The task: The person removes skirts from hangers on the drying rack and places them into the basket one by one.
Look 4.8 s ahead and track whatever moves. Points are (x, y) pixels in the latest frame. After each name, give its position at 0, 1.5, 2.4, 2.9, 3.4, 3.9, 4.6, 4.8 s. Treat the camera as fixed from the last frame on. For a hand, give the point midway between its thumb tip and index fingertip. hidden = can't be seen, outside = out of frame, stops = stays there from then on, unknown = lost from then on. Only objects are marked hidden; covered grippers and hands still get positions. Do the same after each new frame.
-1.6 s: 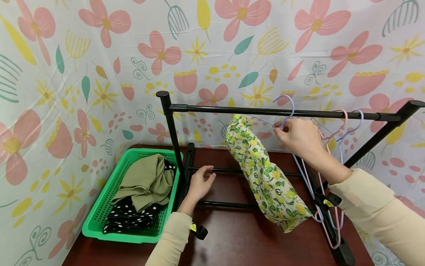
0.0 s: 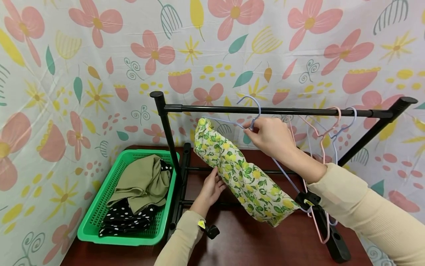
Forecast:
lemon-print skirt: (240, 174) (236, 172) (232, 171) (231, 166) (229, 166) (225, 161) (221, 158) (220, 157)
light blue wire hanger: (260, 148) (267, 148) (268, 150) (269, 150) (269, 150) (271, 150) (275, 151) (276, 151)
left hand: (226, 167) (218, 168) (211, 164) (209, 159) (205, 150) (195, 140) (181, 131) (178, 129)
right hand: (254, 134) (267, 132) (270, 135) (272, 134) (272, 136) (272, 136) (276, 137) (277, 138)

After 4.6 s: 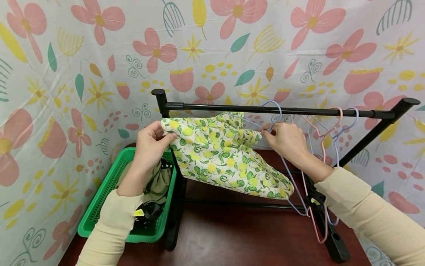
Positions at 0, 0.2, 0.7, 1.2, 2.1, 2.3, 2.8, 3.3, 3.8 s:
lemon-print skirt: (222, 157) (221, 156) (217, 155) (197, 156) (129, 164) (120, 164) (128, 178) (136, 188) (144, 190)
light blue wire hanger: (276, 151) (277, 150) (279, 151) (278, 151) (286, 151) (288, 152) (290, 152) (294, 154) (298, 154)
left hand: (183, 130) (179, 127) (170, 124) (157, 119) (88, 121) (78, 121) (100, 138) (122, 155) (143, 174)
right hand: (277, 137) (278, 137) (278, 139) (279, 137) (288, 136) (291, 136) (288, 135) (295, 132) (300, 134)

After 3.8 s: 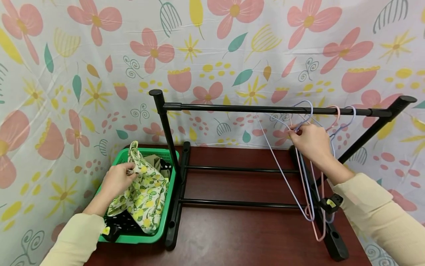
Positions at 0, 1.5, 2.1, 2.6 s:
left hand: (142, 175) (146, 178) (150, 182) unknown

